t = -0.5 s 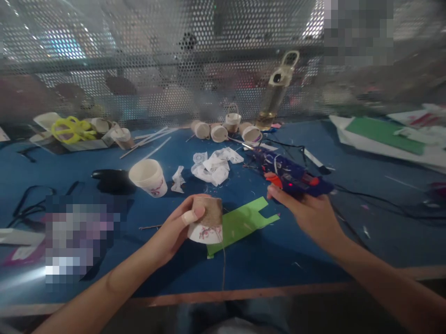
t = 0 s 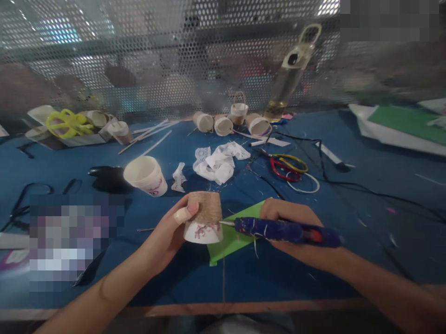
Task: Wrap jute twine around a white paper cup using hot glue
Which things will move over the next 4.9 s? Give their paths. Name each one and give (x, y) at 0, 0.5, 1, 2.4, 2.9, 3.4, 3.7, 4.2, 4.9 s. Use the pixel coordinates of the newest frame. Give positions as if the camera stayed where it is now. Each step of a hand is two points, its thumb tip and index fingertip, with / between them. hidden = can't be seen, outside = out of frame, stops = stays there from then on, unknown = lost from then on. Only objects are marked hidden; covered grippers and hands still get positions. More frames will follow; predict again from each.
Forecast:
blue hot glue gun: (286, 232) (289, 237) (290, 241) (285, 241) (283, 242) (283, 237) (286, 244) (286, 242) (287, 247)
left hand: (202, 199)/(211, 197) (200, 201)/(209, 198) (204, 201)/(208, 195) (206, 202)/(201, 192) (209, 205)/(200, 191) (201, 204)/(198, 192) (203, 205)/(200, 191) (199, 203)/(201, 191) (201, 203)/(205, 190)
right hand: (262, 231)/(277, 236) (260, 230)/(280, 238) (260, 232)/(284, 239) (267, 234)/(282, 239) (268, 237)/(282, 240) (270, 231)/(283, 235) (269, 236)/(284, 240) (269, 234)/(286, 239) (266, 235)/(286, 242)

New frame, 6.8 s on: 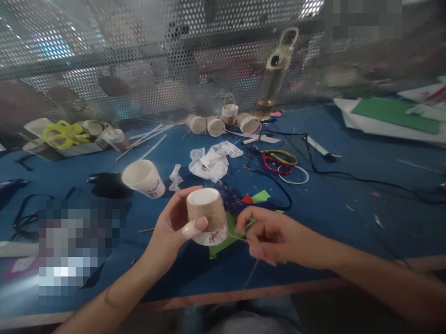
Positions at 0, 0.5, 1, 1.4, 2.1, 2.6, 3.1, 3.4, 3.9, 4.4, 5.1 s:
twine-wrapped white paper cup: (207, 216) (213, 220) (217, 225) (218, 228) (215, 238) (214, 238) (202, 213) (206, 200) (204, 212) (205, 214) (206, 216)
blue hot glue gun: (237, 202) (237, 202) (237, 202) (237, 202) (237, 202) (258, 210) (290, 179) (303, 191) (284, 229) (281, 233) (282, 238)
jute twine strand: (240, 238) (249, 226) (253, 245) (251, 251) (245, 270) (241, 270) (224, 262) (221, 253) (224, 259) (228, 263) (231, 261)
left hand: (210, 215)/(202, 192) (216, 216)/(207, 196) (214, 217)/(212, 199) (215, 223)/(213, 202) (216, 224)/(219, 207) (217, 224)/(219, 208) (198, 195)/(210, 195) (202, 185)/(214, 184) (201, 195)/(210, 192) (204, 199)/(209, 195) (200, 198)/(209, 192)
right hand: (245, 257)/(242, 237) (249, 220)/(247, 226) (241, 221)/(245, 227) (240, 225)/(248, 234) (252, 211)/(239, 200) (274, 212)/(258, 208) (268, 184)/(274, 185) (269, 196)/(281, 202) (264, 228)/(280, 229) (262, 230)/(281, 231) (265, 227)/(281, 233)

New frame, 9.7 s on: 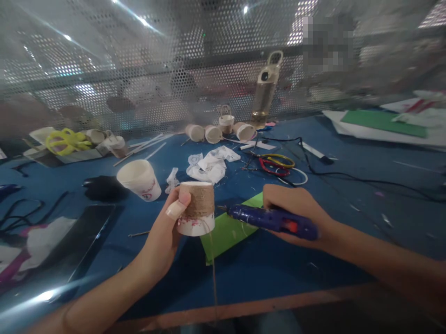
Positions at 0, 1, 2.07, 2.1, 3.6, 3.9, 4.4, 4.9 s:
twine-wrapped white paper cup: (197, 209) (191, 207) (204, 216) (204, 216) (210, 221) stops
blue hot glue gun: (272, 220) (271, 205) stops
jute twine strand: (213, 262) (210, 271) (235, 220) (235, 220) (249, 253) stops
left hand: (190, 189)/(197, 189) (182, 188)/(188, 187) (196, 195)/(201, 196) (197, 196)/(201, 197) (201, 200)/(208, 203) stops
right hand: (266, 219)/(273, 216) (217, 266)/(217, 244) (235, 219)/(234, 223) (235, 219)/(235, 223) (235, 223)/(240, 231) (234, 223)/(239, 230) (235, 225)/(242, 233) (235, 227)/(240, 234)

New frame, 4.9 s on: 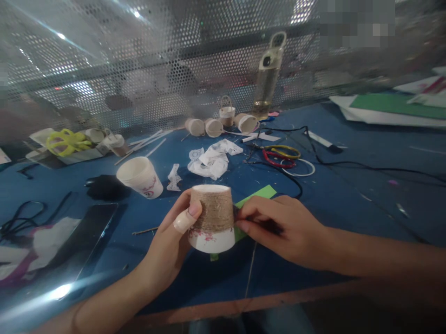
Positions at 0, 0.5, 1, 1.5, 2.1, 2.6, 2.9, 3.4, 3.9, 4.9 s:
jute twine strand: (254, 250) (252, 251) (260, 254) (259, 255) (259, 256) (261, 256) (240, 226) (239, 224) (253, 251) (261, 257)
left hand: (203, 195)/(211, 200) (202, 195)/(211, 197) (202, 195)/(212, 197) (205, 199)/(213, 199) (212, 205)/(217, 201) (208, 200)/(214, 198) (203, 197)/(208, 198) (203, 194)/(209, 196) (208, 197)/(215, 200) (227, 217)/(220, 200)
right hand: (239, 222)/(245, 229) (241, 222)/(240, 229) (243, 221)/(244, 229) (243, 219)/(243, 228) (244, 219)/(248, 230) (244, 221)/(252, 232) (244, 219)/(251, 232) (241, 219)/(248, 229) (238, 214)/(245, 223) (239, 222)/(242, 229)

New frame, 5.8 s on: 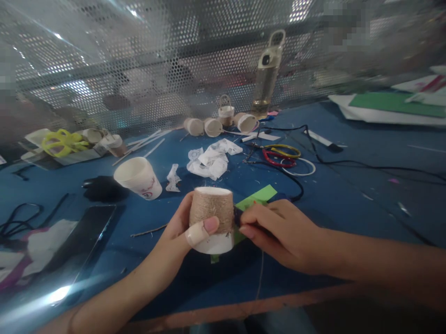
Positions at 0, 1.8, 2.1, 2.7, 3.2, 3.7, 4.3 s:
twine-wrapped white paper cup: (212, 220) (197, 215) (195, 210) stops
blue hot glue gun: (277, 198) hidden (288, 227) (294, 229) stops
jute twine strand: (263, 260) (225, 264) (221, 260) (224, 258) (221, 262) (218, 265) (217, 264)
left hand: (221, 214)/(218, 198) (195, 199)/(203, 194) (189, 192)/(203, 191) (189, 194)/(195, 190) (192, 197)/(193, 190) (190, 197)/(192, 185) (189, 196)/(193, 185)

